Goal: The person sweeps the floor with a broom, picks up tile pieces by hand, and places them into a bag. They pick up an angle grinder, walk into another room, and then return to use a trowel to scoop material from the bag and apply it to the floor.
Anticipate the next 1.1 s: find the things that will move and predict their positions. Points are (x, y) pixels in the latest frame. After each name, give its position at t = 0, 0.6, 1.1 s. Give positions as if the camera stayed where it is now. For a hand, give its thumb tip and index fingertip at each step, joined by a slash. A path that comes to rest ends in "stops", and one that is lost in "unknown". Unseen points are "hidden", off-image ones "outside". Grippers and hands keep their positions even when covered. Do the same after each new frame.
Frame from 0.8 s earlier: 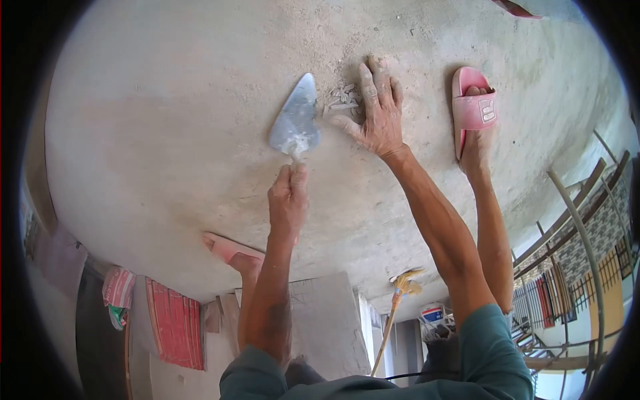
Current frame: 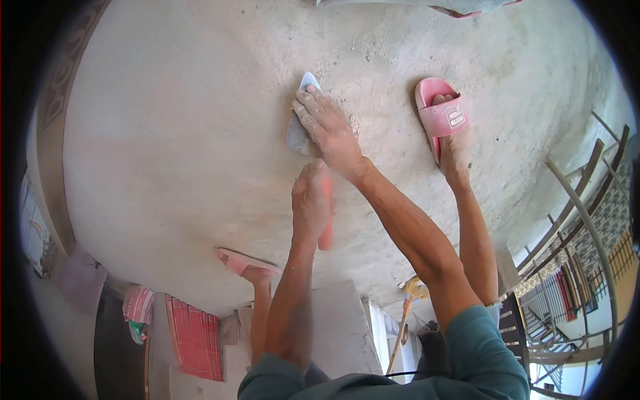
metal trowel with orange handle: (310, 148) outside (229, 94)
handful of grey mortar and tile debris: (400, 66) (528, 3) hidden
left hand: (317, 162)/(328, 183) (365, 13)/(348, 51) (323, 105)/(300, 121)
right hand: (311, 128)/(296, 104) outside outside/(414, 4)

